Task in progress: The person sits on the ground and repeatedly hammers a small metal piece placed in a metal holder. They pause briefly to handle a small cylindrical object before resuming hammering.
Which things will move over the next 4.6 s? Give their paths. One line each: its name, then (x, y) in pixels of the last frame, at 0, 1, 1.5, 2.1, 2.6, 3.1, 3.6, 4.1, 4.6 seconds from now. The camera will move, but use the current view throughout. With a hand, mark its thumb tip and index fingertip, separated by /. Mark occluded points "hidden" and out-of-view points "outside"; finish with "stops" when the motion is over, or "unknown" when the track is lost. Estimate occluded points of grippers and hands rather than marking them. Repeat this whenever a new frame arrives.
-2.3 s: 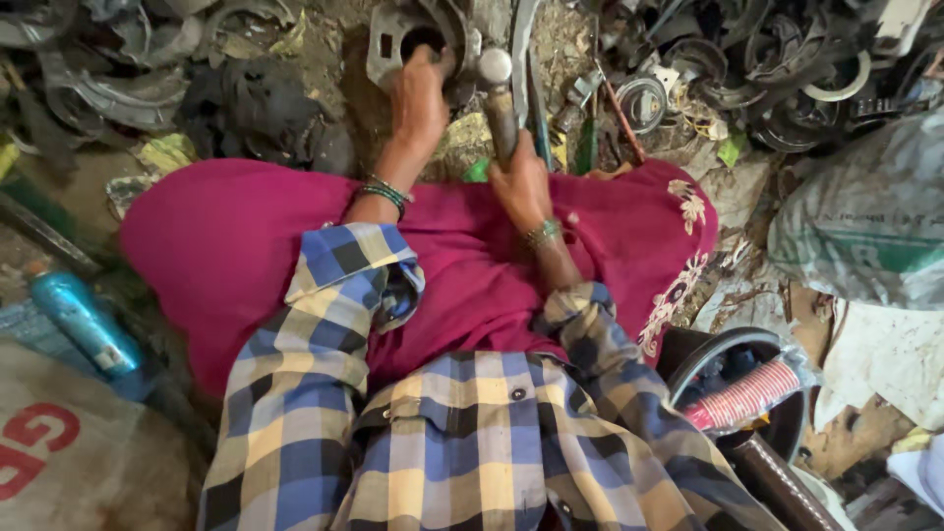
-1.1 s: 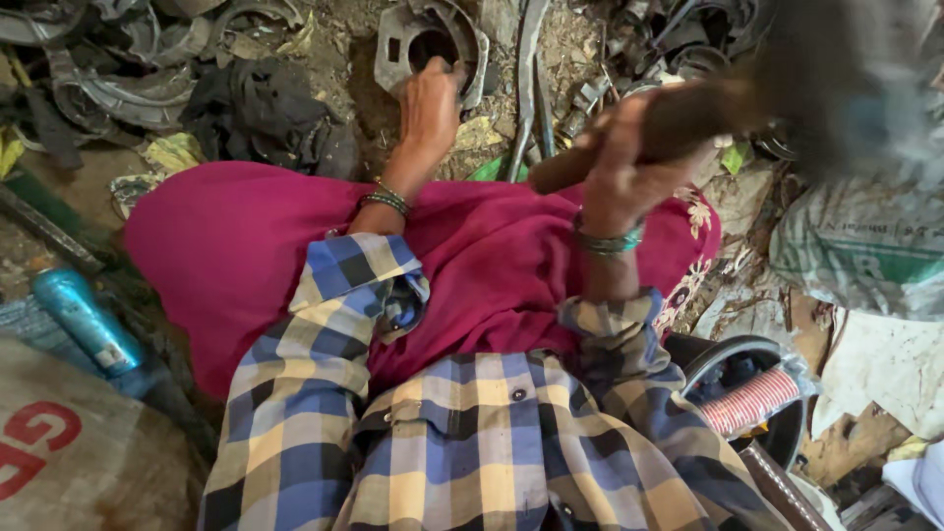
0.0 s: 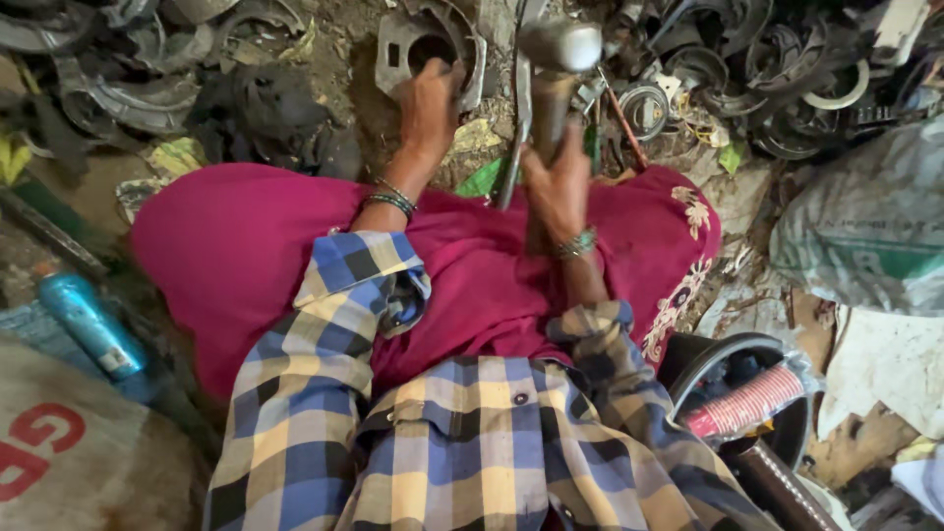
hammer with wooden handle: (552, 100) (675, 107) (617, 104) (570, 97) (500, 117) (741, 116) (572, 110) (603, 130) (614, 123)
curved metal brake shoe: (468, 41) (468, 45) (468, 45) (467, 43) (464, 38) (468, 46) (464, 43) (462, 48) (492, 37)
left hand: (444, 93)/(462, 65) (450, 97)/(465, 76) (445, 99)/(459, 76) (443, 98)/(462, 70) (450, 86)/(461, 65) (457, 104)/(461, 73) (447, 96)/(451, 65) (458, 96)/(435, 70) (491, 88)/(468, 59)
right hand: (525, 145)/(549, 125) (591, 123)/(625, 102) (570, 129)/(603, 107) (538, 138)/(569, 109) (505, 159)/(532, 129) (620, 112)/(677, 89) (549, 129)/(560, 122) (585, 107)/(600, 96) (554, 102)/(596, 77)

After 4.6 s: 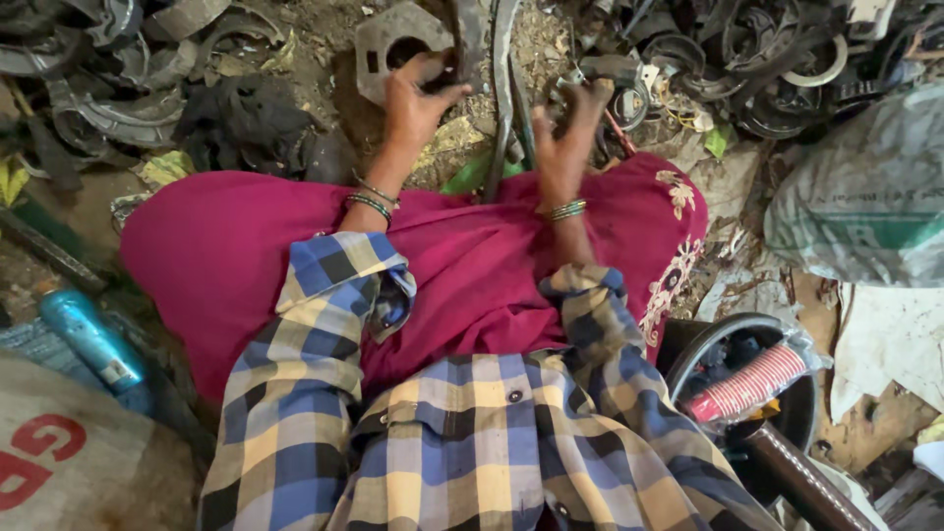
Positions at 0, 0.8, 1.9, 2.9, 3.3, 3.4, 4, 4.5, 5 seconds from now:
curved metal brake shoe: (469, 38) (462, 100) (437, 75) (446, 85) (442, 82) (447, 86) (447, 93) (443, 86) (440, 88)
long bent metal bar: (501, 77) (501, 77) (511, 87) (573, 66) (500, 67) (556, 71) (589, 75) (554, 80) (486, 76)
left hand: (472, 88)/(448, 62) (426, 59)/(413, 51) (399, 46)/(403, 59) (414, 54)/(410, 94) (411, 54)/(410, 103) (412, 55)/(409, 101) (417, 62)/(409, 104) (407, 55)/(400, 103) (415, 56)/(405, 101)
right hand: (534, 97)/(573, 70) (484, 142)/(490, 101) (496, 144)/(499, 126) (529, 197)/(548, 166) (504, 193)/(522, 164) (529, 187)/(546, 159) (542, 190)/(556, 169) (527, 200)/(540, 181) (495, 193)/(510, 178)

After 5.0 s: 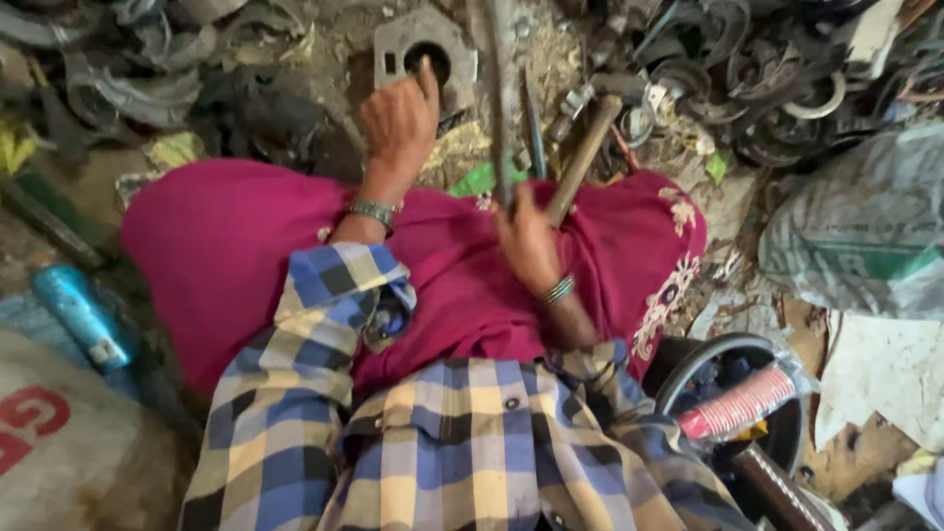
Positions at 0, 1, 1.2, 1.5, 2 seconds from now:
long bent metal bar: (497, 86) (492, 88) (569, 84) (623, 100) (781, 229)
left hand: (430, 62)/(416, 105) (417, 55)/(411, 96) (406, 53)/(399, 98) stops
right hand: (498, 200)/(514, 186) (502, 189)/(513, 182) (532, 183)/(543, 173) (533, 193)/(544, 181) (581, 195)/(588, 180)

